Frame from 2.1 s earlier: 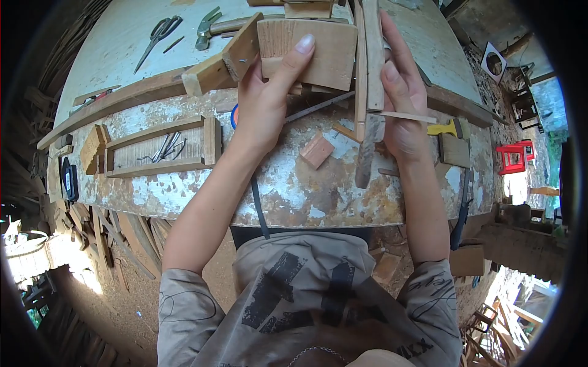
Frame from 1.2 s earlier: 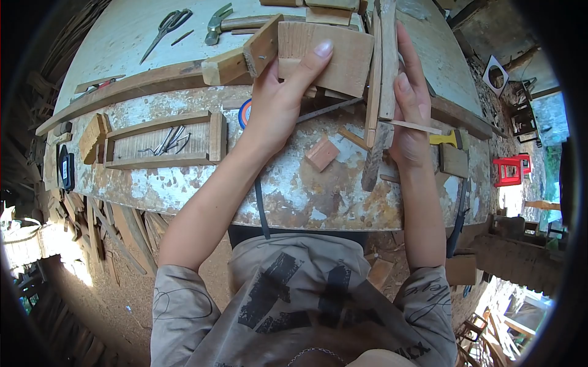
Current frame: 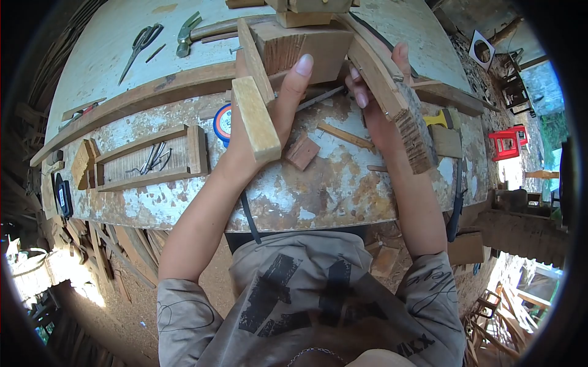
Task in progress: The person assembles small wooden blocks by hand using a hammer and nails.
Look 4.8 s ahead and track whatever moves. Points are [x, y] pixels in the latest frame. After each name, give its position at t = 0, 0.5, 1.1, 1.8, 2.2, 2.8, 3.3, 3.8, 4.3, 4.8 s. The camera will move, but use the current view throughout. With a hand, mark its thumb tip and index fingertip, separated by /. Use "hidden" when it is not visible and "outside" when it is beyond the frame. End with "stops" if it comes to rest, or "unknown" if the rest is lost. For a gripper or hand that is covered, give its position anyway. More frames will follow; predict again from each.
wooden block figure assembly: [301, 50] [297, 50] [297, 50] [296, 50] [298, 51] [308, 62] [307, 71] [298, 80] [291, 80] [291, 80]
long flat wooden slat: [373, 73] [346, 56] [376, 64] [371, 56] [371, 55] [372, 53] [373, 52] [369, 52] [353, 49] [162, 158]
small weathered gray wood block: [414, 136] [359, 121] [382, 115] [370, 100] [378, 111] [385, 110] [383, 117] [382, 119] [383, 132] [294, 200]
short thin wooden strip: [424, 84] [393, 86] [402, 75] [391, 54] [373, 85] [325, 127] stops
left hand: [317, 68]/[281, 44] [307, 61]/[277, 51] [307, 59]/[278, 52] [306, 59]/[277, 53] [306, 59]/[278, 53] [308, 59]/[289, 70] [303, 62]/[286, 68] [285, 88]/[247, 105] [307, 129]/[265, 65] [149, 134]/[182, 121]
right hand: [407, 37]/[349, 35] [379, 44]/[352, 22] [393, 48]/[381, 46] [391, 43]/[371, 37] [378, 50]/[371, 40] [405, 42]/[370, 33] [423, 45]/[377, 24] [410, 48]/[373, 18] [378, 65]/[361, 6] [288, 220]/[305, 157]

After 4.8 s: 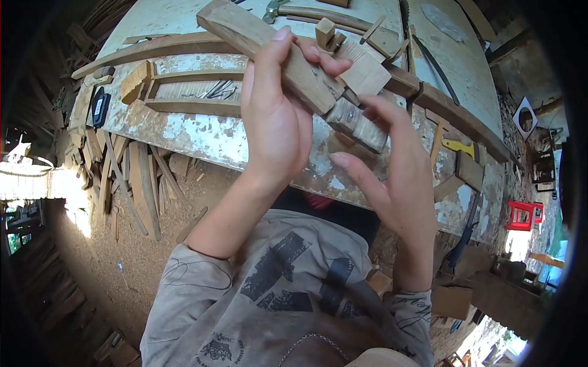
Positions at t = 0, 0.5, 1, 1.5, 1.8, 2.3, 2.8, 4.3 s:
long flat wooden slat: [271, 55] [275, 58] [287, 55] [303, 56] [235, 65] [251, 61] [364, 95] [372, 150]
small weathered gray wood block: [356, 127] [327, 144] [321, 152] [327, 154] [434, 189] [432, 156] [430, 133] [413, 74]
left hand: [276, 32]/[298, 40] [308, 41]/[307, 47] [316, 43]/[316, 41] [327, 45]/[332, 47] [229, 19]/[235, 40] [232, 31]/[263, 30] [373, 123]/[365, 98] [360, 100]/[335, 57]
right hand: [339, 153]/[370, 104] [315, 161]/[339, 138] [310, 169]/[335, 139] [310, 170]/[335, 141] [389, 183]/[403, 162] [427, 159]/[440, 149] [427, 146]/[430, 130] [421, 85]/[421, 61]

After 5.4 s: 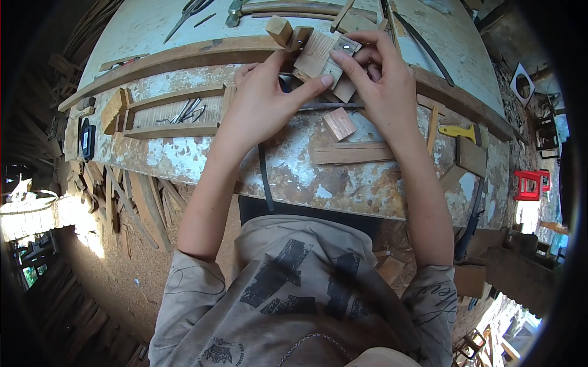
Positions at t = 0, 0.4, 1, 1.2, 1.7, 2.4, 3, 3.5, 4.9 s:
wooden block figure assembly: [322, 57] [321, 56] [321, 58] [322, 57] [325, 58] [331, 57] [334, 56] [335, 58] [335, 52]
claw hammer with wooden handle: [271, 7] [271, 7] [271, 7] [271, 7] [271, 7] [271, 7] outside outside [435, 25]
left hand: [324, 86]/[295, 55] [331, 86]/[300, 53] [329, 83]/[300, 54] [331, 84]/[303, 56] [335, 77]/[304, 58] [330, 78]/[294, 67] [329, 80]/[295, 70] [332, 79]/[297, 69] [345, 49]/[310, 65]
right hand: [336, 58]/[350, 41] [337, 58]/[354, 42] [342, 62]/[355, 45] [341, 64]/[353, 46] [348, 62]/[358, 43] outside outside outside [441, 65]/[455, 43]

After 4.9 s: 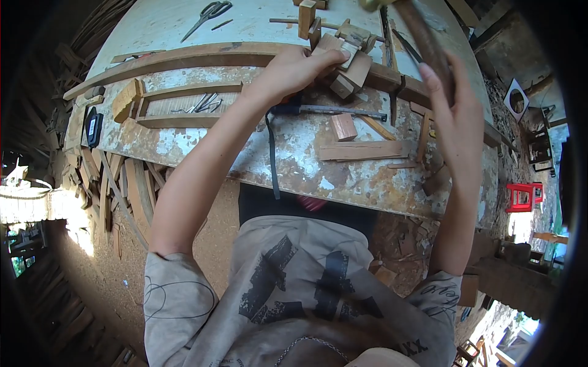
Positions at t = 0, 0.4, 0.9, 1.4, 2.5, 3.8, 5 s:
claw hammer with wooden handle: [423, 39] [398, 52] [417, 36] [466, 34] [431, 41] [462, 41] [431, 42]
right hand: [428, 70]/[441, 53] [411, 83]/[420, 62] [426, 64]/[443, 50] [442, 60]/[459, 43] [428, 62]/[440, 42] [454, 64]/[465, 46] [424, 69]/[438, 54]

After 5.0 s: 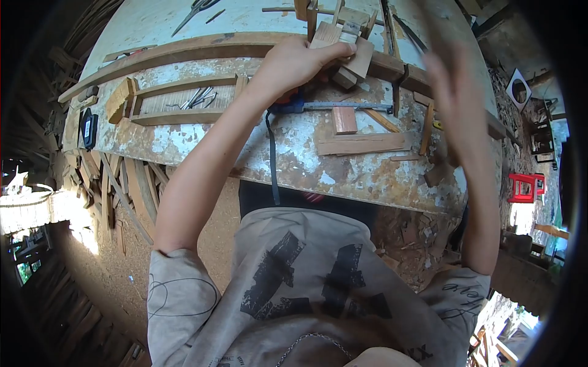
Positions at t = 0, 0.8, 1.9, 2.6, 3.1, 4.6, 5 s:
wooden block figure assembly: [340, 48] [343, 48] [341, 48] [340, 48] [340, 48] [376, 27] [380, 18]
small weathered gray wood block: [348, 39] [350, 38] [349, 38] [347, 38] [346, 41] [383, 40] [420, 30]
claw hammer with wooden handle: [439, 32] [489, 42] [490, 49] [408, 48] [399, 52] [426, 66] [457, 73]
left hand: [348, 54]/[320, 67] [354, 56]/[322, 68] [351, 54]/[322, 60] [350, 53]/[322, 65] [353, 53]/[326, 64] [360, 40]/[345, 41] [373, 63]/[351, 29]
right hand: [431, 60]/[445, 44] [478, 53]/[484, 42] [456, 57]/[467, 44] [411, 83]/[428, 63] [404, 89]/[420, 69] [412, 74]/[425, 81] [399, 56]/[420, 73]

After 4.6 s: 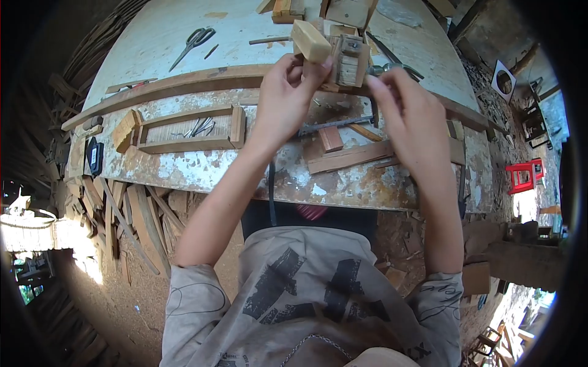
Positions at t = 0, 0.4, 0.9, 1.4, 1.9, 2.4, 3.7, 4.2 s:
wooden block figure assembly: [342, 50] [338, 43] [335, 57] [330, 79] [323, 86] [333, 104] [334, 123] [325, 128]
small weathered gray wood block: [349, 61] [372, 46] [349, 58] [324, 87] [308, 99] [325, 122] [342, 137] [330, 143]
claw hammer with wooden handle: [386, 75] [408, 74] [408, 74] [408, 74] [408, 74] [408, 74] hidden hidden
left hand: [329, 64]/[319, 66] [337, 82]/[319, 56] [321, 63]/[320, 61] [285, 81]/[308, 66] [318, 131]/[307, 83] [337, 152]/[313, 92] [343, 163]/[320, 115] [333, 168]/[311, 114]
right hand: [373, 85]/[388, 89] [356, 72]/[378, 82] [387, 70]/[392, 69] [341, 124]/[356, 96] [321, 151]/[353, 111] [320, 161]/[355, 123] [355, 118]/[378, 58] [354, 124]/[372, 67]

